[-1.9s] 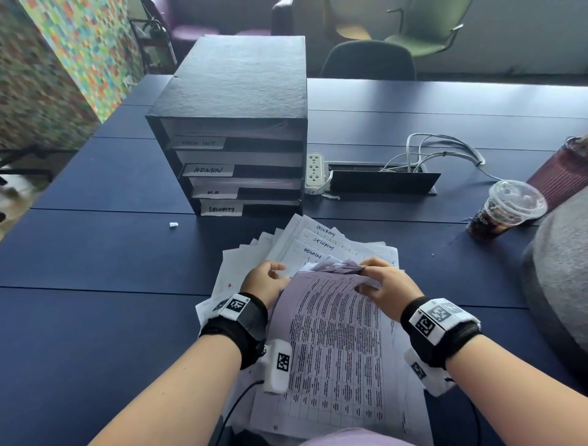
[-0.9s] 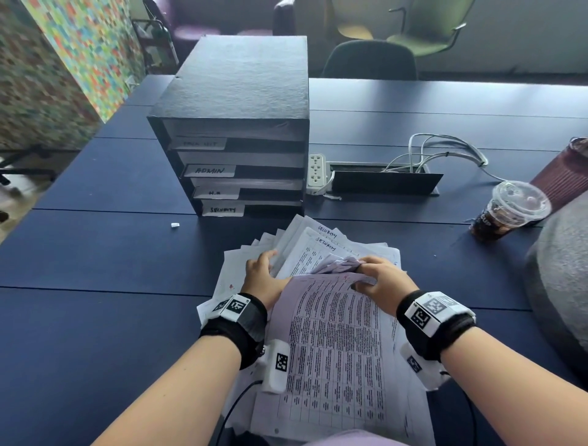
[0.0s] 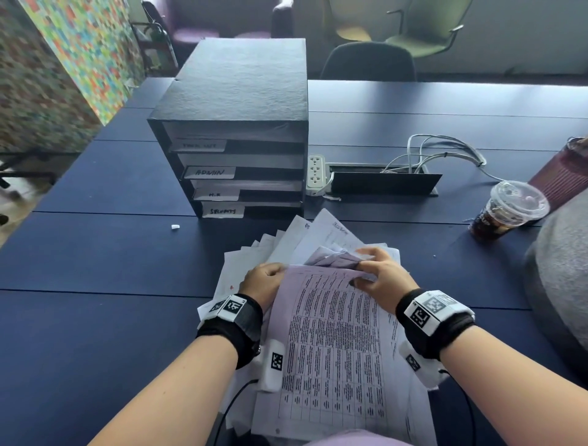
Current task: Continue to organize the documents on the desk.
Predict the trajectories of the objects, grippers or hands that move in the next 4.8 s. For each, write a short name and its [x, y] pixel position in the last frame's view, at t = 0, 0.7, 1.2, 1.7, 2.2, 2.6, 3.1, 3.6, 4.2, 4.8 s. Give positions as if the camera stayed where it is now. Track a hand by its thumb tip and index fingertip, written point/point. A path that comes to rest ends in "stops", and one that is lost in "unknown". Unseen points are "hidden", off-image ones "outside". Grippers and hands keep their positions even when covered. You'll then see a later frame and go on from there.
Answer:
left hand: [296, 268]/[293, 267] [287, 275]/[273, 256] [282, 275]/[270, 250] [279, 292]/[293, 286] [287, 278]/[288, 275] [289, 264]/[294, 277] [294, 278]/[283, 258] [291, 271]/[288, 272] [289, 272]/[291, 257] [278, 275]/[288, 264]
right hand: [350, 282]/[349, 277] [351, 277]/[353, 275] [349, 285]/[351, 283] [355, 287]/[359, 287] [357, 296]/[358, 295] [355, 294]/[359, 296] [353, 293]/[352, 287] [348, 288]/[347, 282] [349, 289]/[352, 290] [351, 287]/[351, 279]

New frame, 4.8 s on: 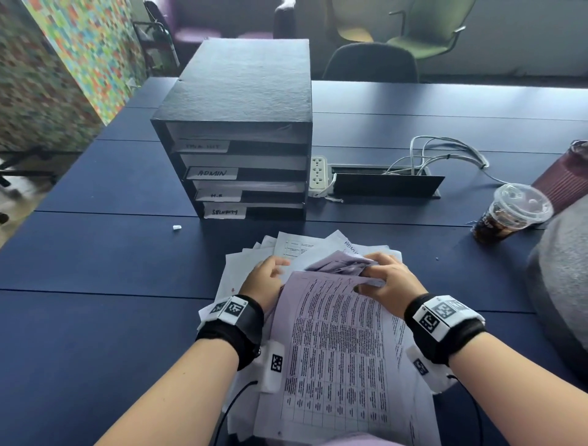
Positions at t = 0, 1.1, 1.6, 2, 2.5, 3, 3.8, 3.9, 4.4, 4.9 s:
printed sheets with red H.R. heading: [329, 352] [333, 357] [331, 355] [332, 362] [333, 353] [339, 329] [332, 346] [335, 346] [354, 333] [361, 322]
loose pile of documents: [308, 296] [302, 298] [304, 297] [313, 295] [307, 294] [283, 313] [274, 334] [277, 334] [300, 421] [300, 421]
sheet headed TASK LIST: hidden hidden hidden [314, 268] [304, 265] [271, 261] [253, 229] [248, 211] [295, 231] [301, 255]
white printed sheet: [296, 246] [296, 246] [296, 246] [296, 246] [319, 244] [302, 225] [310, 235] stops
left hand: [280, 277]/[290, 266] [271, 287]/[286, 290] [283, 285]/[281, 279] [281, 284]/[271, 269] [286, 283]/[282, 287] [252, 265]/[247, 276] [208, 201]/[213, 198] [197, 187]/[201, 186] [237, 217]/[242, 217] [259, 244]/[265, 241]
right hand: [354, 289]/[354, 282] [354, 294]/[357, 290] [353, 292]/[351, 281] [356, 306]/[357, 299] [355, 291]/[354, 283] [362, 273]/[366, 269] [358, 289]/[361, 288] [360, 290]/[361, 284] [393, 267]/[389, 263] [394, 255]/[391, 253]

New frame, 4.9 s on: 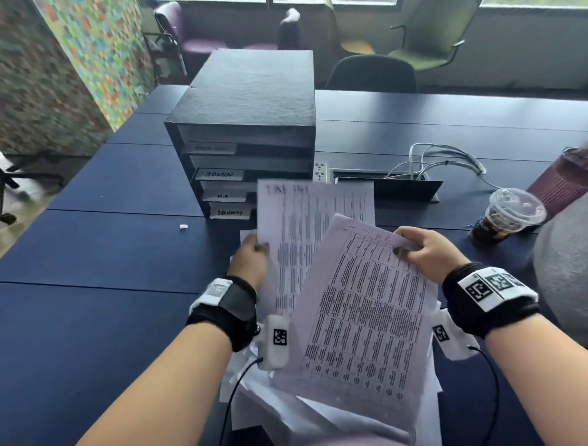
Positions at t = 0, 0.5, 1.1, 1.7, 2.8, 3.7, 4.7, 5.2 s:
printed sheets with red H.R. heading: [360, 317] [348, 342] [347, 342] [346, 337] [343, 326] [329, 351] [346, 379] [347, 357]
loose pile of documents: [303, 409] [303, 409] [284, 310] [280, 313] [279, 316] [273, 311] [327, 300] [318, 283]
sheet headed TASK LIST: [303, 253] [298, 294] [298, 291] [298, 288] [302, 275] hidden hidden hidden
white printed sheet: [312, 232] [312, 232] [284, 240] [284, 241] [276, 263] hidden hidden hidden
left hand: [263, 241]/[269, 239] [285, 281]/[286, 290] [258, 271]/[258, 264] [258, 265]/[261, 262] [255, 279]/[257, 278] [275, 268]/[283, 278] [311, 273]/[315, 271] [289, 271]/[294, 275]
right hand: [393, 253]/[390, 251] [373, 280]/[370, 269] [364, 281]/[366, 274] [363, 281]/[371, 279] [376, 274]/[384, 271] [353, 289]/[358, 285] [372, 321]/[364, 305] [376, 296]/[372, 283]

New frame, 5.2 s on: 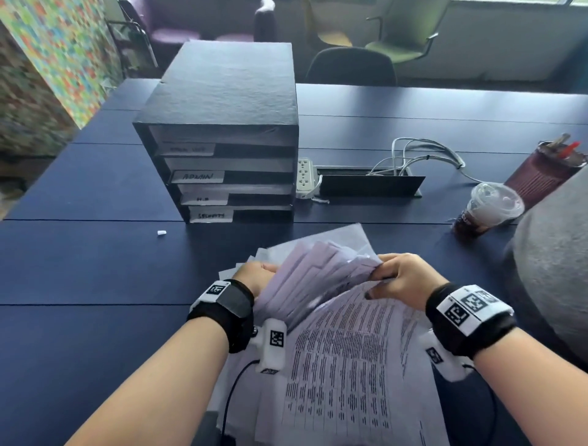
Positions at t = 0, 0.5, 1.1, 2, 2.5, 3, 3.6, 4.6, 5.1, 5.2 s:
printed sheets with red H.R. heading: [340, 363] [328, 345] [290, 356] [260, 332] [253, 309] [306, 325] [300, 313] [302, 302] [308, 300] [324, 313]
loose pile of documents: [308, 290] [245, 336] [255, 413] stops
printed sheet marked HR: [322, 239] [239, 236] [262, 197] [248, 202] [249, 198] [283, 233] [268, 202] hidden hidden hidden
left hand: [277, 276]/[282, 279] [200, 227]/[209, 226] [207, 218]/[206, 205] [211, 242]/[190, 234] [183, 240]/[177, 232] [230, 220]/[229, 176] [224, 193]/[231, 190] [260, 279]/[264, 271] [256, 286]/[255, 288] [245, 283]/[246, 284]
right hand: [367, 298]/[362, 286] [356, 287]/[359, 282] [327, 295]/[326, 283] [312, 279]/[322, 278] [312, 266]/[315, 256] [332, 261]/[331, 249] [340, 247]/[337, 236] [331, 231]/[343, 224] [340, 271]/[346, 260] [355, 282]/[357, 271]

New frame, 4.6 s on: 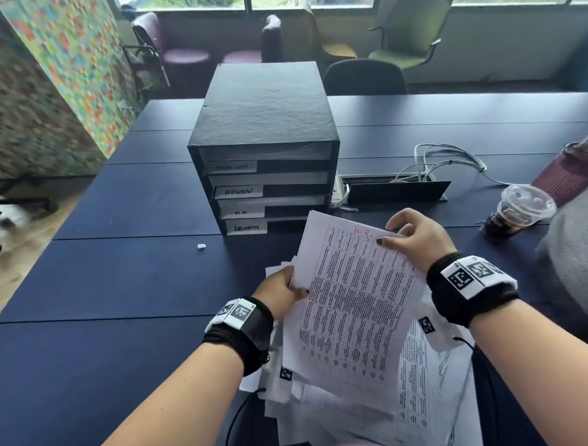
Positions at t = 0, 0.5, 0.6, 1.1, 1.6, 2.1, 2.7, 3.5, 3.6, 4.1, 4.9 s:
printed sheets with red H.R. heading: [351, 308] [353, 306] [366, 318] [384, 338] [381, 341] [383, 341] [412, 338] [409, 328] [421, 322] [377, 326] [403, 334]
second sheet headed TASK LIST: hidden hidden hidden [294, 295] [294, 291] [286, 260] [339, 312] [268, 298] [269, 293] [304, 326] [329, 321]
sheet with large black H.R heading: hidden hidden hidden hidden hidden hidden [387, 356] [256, 392] [256, 392] [304, 401] [304, 334]
left hand: [307, 287]/[309, 279] [302, 294]/[301, 296] [290, 292]/[291, 293] [275, 284]/[273, 295] [280, 272]/[283, 271] [241, 217]/[245, 215] [271, 275]/[281, 272] [199, 276]/[211, 268] [197, 273]/[210, 264] [301, 291]/[295, 275] [268, 274]/[283, 266]
right hand: [375, 239]/[386, 231] [382, 277]/[385, 265] [395, 287]/[395, 276] [409, 306]/[410, 300] [404, 312]/[405, 300] [404, 310]/[406, 303] [424, 313]/[423, 300] [431, 288]/[433, 286] [441, 285]/[442, 280] [397, 284]/[397, 275] [426, 299]/[422, 292]

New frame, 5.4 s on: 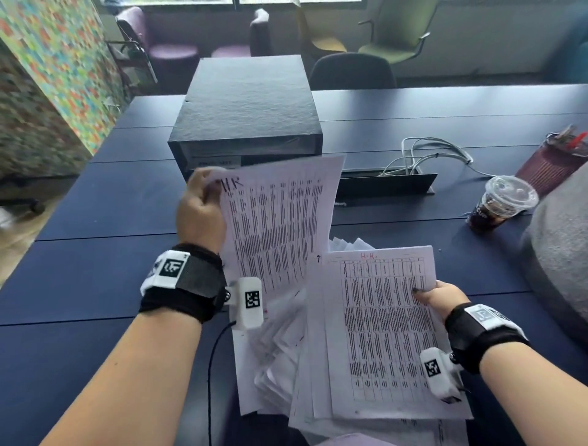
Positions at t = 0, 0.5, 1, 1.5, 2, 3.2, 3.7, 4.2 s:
printed sheets with red H.R. heading: [386, 329] [420, 323] hidden hidden hidden hidden hidden hidden
sheet with large black H.R heading: [276, 235] [325, 268] [338, 316] [363, 336] [368, 338] [387, 377] [403, 332] hidden
sheet with small black HR heading: hidden hidden hidden [288, 269] [288, 269] [335, 301] [329, 339] [354, 340]
left hand: [216, 186]/[228, 175] [240, 178]/[254, 166] [275, 243]/[272, 228] [239, 280]/[240, 267] [259, 294]/[254, 295] [262, 273]/[263, 282] [259, 279]/[272, 277] [286, 287]/[292, 279]
right hand: [411, 296]/[411, 286] [400, 280]/[400, 268] [396, 253]/[376, 265] [388, 289]/[387, 281] [386, 294]/[394, 292] [406, 306]/[400, 293] [399, 298]/[389, 285] [375, 291]/[383, 289]

